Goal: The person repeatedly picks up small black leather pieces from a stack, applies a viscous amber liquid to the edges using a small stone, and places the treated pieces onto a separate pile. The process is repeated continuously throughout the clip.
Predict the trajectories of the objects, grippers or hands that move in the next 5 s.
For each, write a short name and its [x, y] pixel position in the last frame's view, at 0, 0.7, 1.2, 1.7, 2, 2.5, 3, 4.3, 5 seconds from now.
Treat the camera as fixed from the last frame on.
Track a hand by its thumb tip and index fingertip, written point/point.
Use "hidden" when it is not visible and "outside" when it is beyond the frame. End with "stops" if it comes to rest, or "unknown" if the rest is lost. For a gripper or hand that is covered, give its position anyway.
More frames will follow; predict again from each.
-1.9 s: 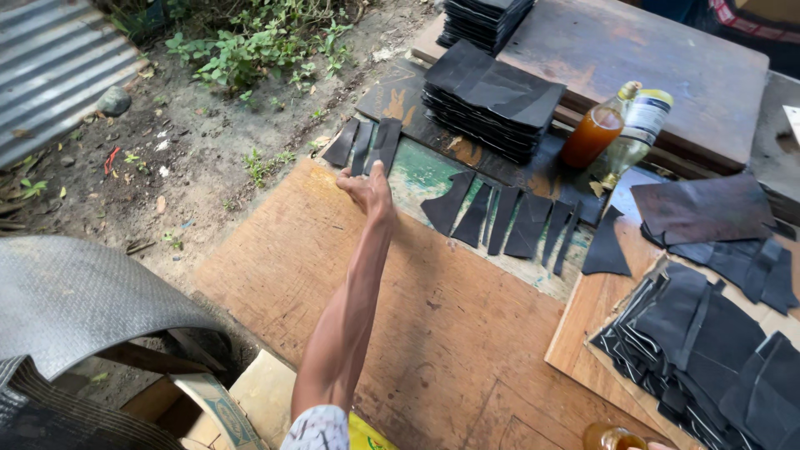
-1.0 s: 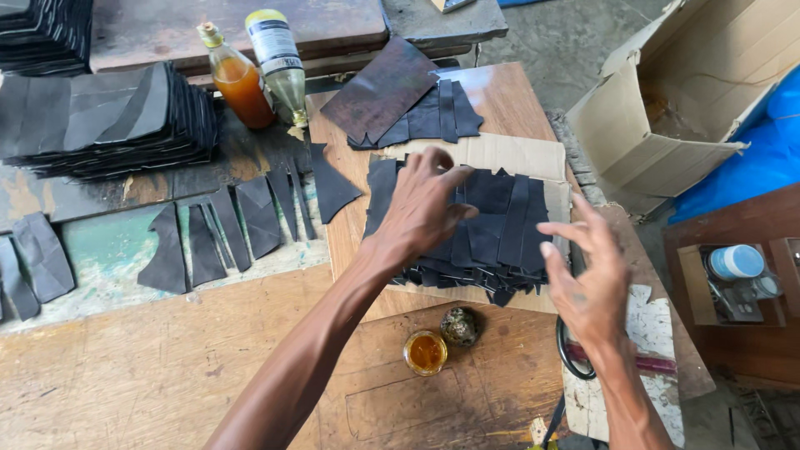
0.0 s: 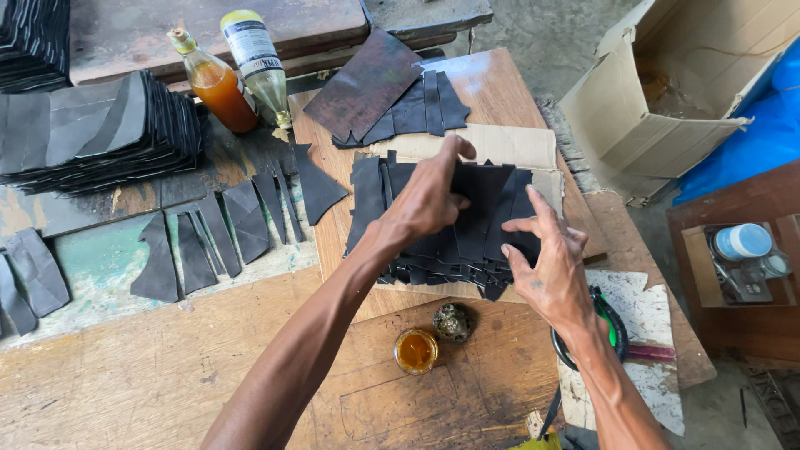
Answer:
tapered black leather piece: [478, 206] [358, 254] [344, 356] [351, 379] [373, 380] [386, 388] [398, 389] [375, 358] [367, 356]
left hand: [461, 202]/[465, 152] [361, 278]/[349, 228] [344, 383]/[334, 333] [348, 397]/[342, 354] [367, 397]/[359, 347] [377, 417]/[372, 340] [392, 422]/[387, 341] [393, 425]/[352, 318] [389, 432]/[341, 312]
right hand: [505, 253]/[535, 187] [495, 331]/[463, 318] [467, 365]/[430, 348] [475, 376]/[438, 363] [467, 376]/[437, 366] [427, 390]/[419, 345] [412, 394]/[405, 331] outside/[402, 387] [400, 448]/[405, 400]

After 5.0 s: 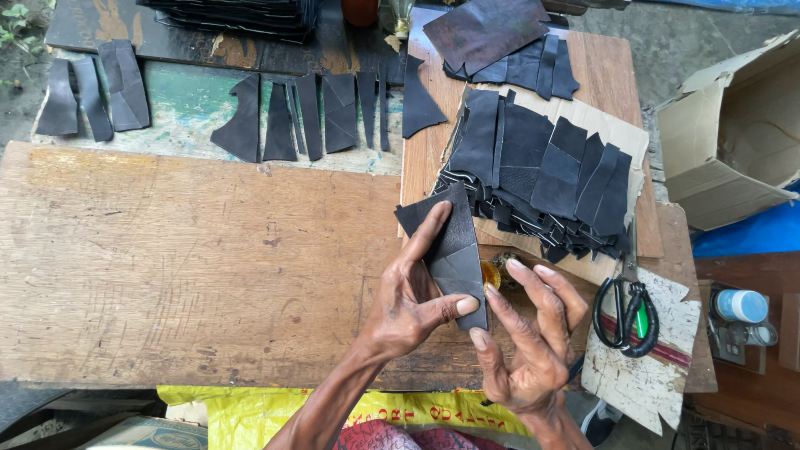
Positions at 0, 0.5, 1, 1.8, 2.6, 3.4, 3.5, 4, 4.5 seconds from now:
tapered black leather piece: [450, 252] [446, 245] [457, 302] [353, 306] [475, 311] [475, 311] [472, 307] [467, 299] [476, 321]
left hand: [479, 308]/[442, 205] [476, 302]/[437, 202] [452, 334]/[462, 252] [343, 306]/[334, 252] [478, 348]/[482, 276] [477, 350]/[486, 276] [477, 347]/[484, 272] [473, 338]/[475, 260] [472, 360]/[491, 285]
right hand: [475, 329]/[488, 292] [502, 368]/[493, 324] [532, 282]/[519, 256] [496, 311]/[480, 291] [509, 289]/[536, 243] [516, 295]/[509, 255] [512, 300]/[503, 263] [512, 321]/[500, 280] [532, 300]/[519, 254]

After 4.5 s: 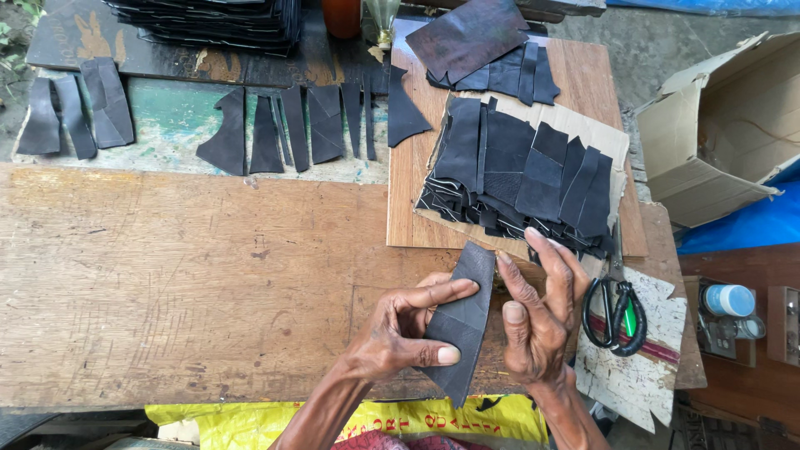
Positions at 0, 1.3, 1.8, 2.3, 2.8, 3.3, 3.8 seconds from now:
tapered black leather piece: [460, 325] [412, 279] [419, 271] [423, 272] [419, 267] [405, 260] [416, 266]
left hand: [457, 364]/[474, 288] [424, 306]/[415, 242] [434, 310]/[419, 236] [439, 313]/[426, 236] [433, 306]/[418, 233] [425, 295]/[403, 225] [430, 303]/[413, 232]
right hand: [512, 302]/[499, 256] [486, 314]/[475, 295] [467, 321]/[464, 274] [463, 324]/[457, 277] [455, 329]/[452, 280] [438, 327]/[448, 295] [430, 331]/[447, 284]

